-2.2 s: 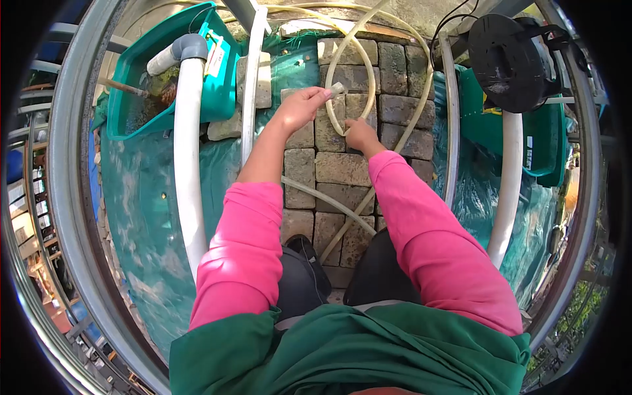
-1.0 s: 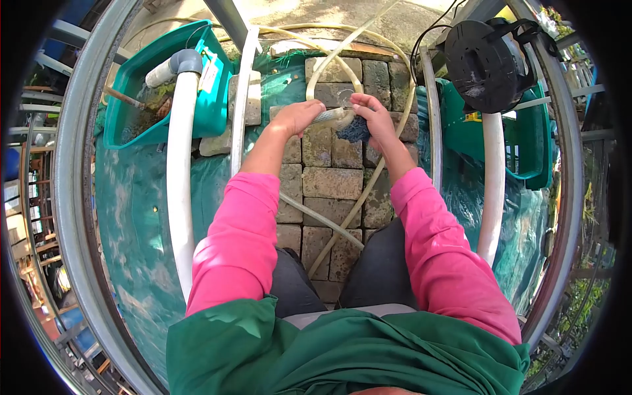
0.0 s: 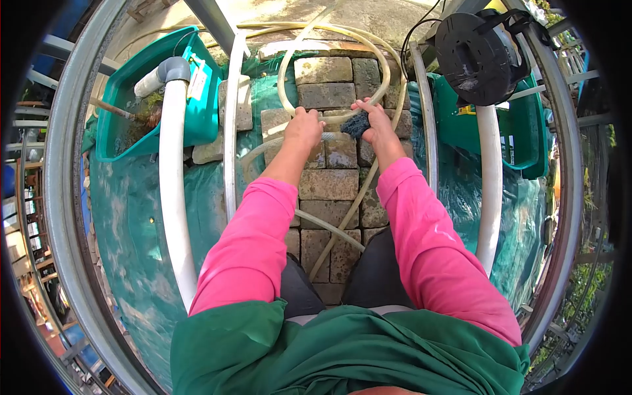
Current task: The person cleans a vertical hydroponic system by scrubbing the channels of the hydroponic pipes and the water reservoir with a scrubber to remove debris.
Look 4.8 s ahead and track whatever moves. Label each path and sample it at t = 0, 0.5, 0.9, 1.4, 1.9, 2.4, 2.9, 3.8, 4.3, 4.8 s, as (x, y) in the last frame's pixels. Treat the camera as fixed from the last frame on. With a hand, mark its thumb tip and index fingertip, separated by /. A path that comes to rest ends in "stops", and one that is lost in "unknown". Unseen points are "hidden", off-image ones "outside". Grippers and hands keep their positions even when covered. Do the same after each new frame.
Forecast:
pale yellow hose: (334, 118) (331, 124) (327, 128) (327, 135) (315, 118) (410, 22) hidden hidden hidden hidden
dark blue scrubber: (355, 124) (338, 137) (341, 146) (340, 152) (338, 140) (430, 36) hidden hidden hidden hidden
left hand: (324, 123)/(313, 118) (326, 128)/(314, 122) (320, 128)/(308, 121) (318, 124)/(306, 118) (311, 98)/(298, 114) outside/(361, 40) unknown
right hand: (357, 101)/(364, 99) (339, 115)/(346, 112) (342, 128)/(342, 130) (338, 135)/(339, 138) (343, 123)/(345, 123) outside unknown

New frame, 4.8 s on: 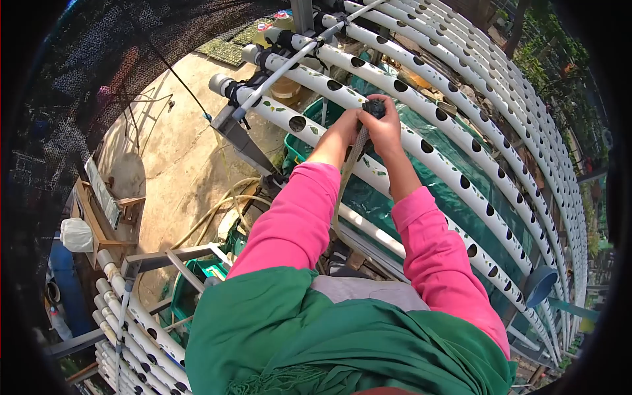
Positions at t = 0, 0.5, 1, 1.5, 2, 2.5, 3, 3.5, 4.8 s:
pale yellow hose: (357, 148) (316, 137) (292, 141) (292, 139) (294, 138) (293, 137) (290, 139) stops
dark blue scrubber: (374, 108) (322, 89) (302, 96) stops
left hand: (369, 105)/(375, 109) (311, 85)/(322, 88) (296, 94)/(299, 94) (191, 111)/(194, 115) (216, 111)/(210, 125) (219, 116)/(215, 121) stops
right hand: (359, 113)/(369, 100) (307, 93)/(320, 83) (290, 99)/(299, 88) (290, 101)/(300, 90) (294, 102)/(303, 90) (292, 102)/(302, 92) (290, 102)/(301, 90) stops

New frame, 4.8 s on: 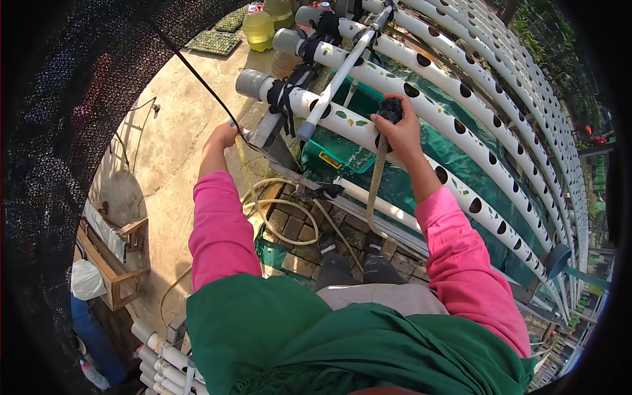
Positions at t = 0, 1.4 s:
pale yellow hose: (379, 163) (380, 142)
dark blue scrubber: (390, 110) (407, 117)
left hand: (241, 126)/(236, 131) (382, 154)/(377, 159)
right hand: (374, 117)/(385, 100) (411, 101)/(410, 96)

